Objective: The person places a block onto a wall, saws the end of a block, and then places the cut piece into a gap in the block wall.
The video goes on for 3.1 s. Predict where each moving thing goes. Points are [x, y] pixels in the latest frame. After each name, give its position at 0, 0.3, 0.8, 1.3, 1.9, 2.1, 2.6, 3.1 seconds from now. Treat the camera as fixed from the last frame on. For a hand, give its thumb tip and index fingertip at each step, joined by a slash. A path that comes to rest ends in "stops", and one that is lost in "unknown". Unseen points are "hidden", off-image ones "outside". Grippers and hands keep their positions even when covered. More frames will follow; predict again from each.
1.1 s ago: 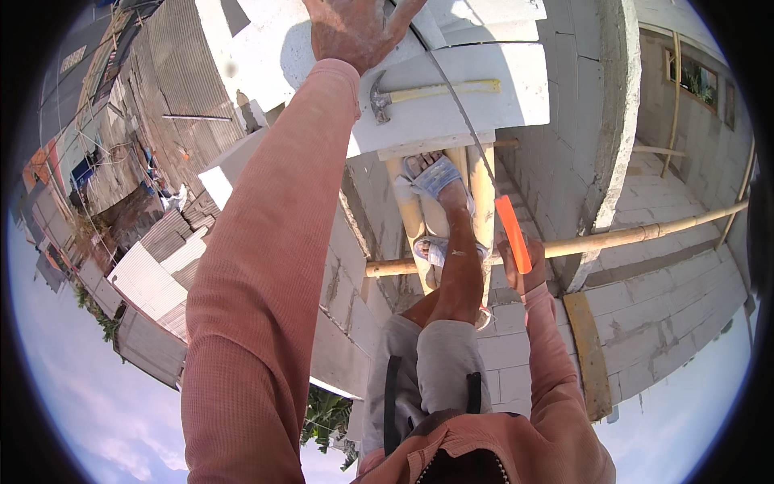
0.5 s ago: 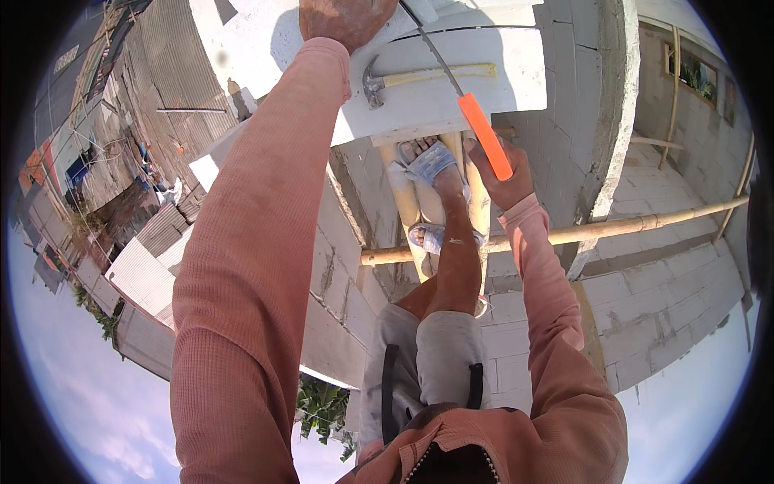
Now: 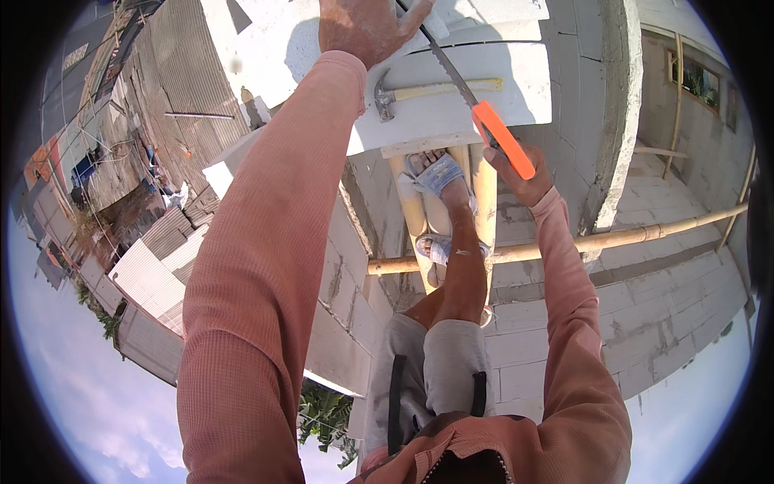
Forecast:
hand saw with orange handle: [466, 93] [457, 91] [443, 75] [556, 257] [545, 277] [529, 268] [481, 157] [485, 163]
left hand: [411, 4]/outside [398, 6]/outside [387, 21]/outside [400, 10]/outside outside outside outside outside
right hand: [486, 146]/[498, 159] [482, 157]/[498, 171] [472, 149]/[481, 157] [533, 360]/[540, 361] [555, 344]/[564, 354] [549, 320]/[553, 336] [476, 165]/[486, 163] [477, 144]/[493, 130]

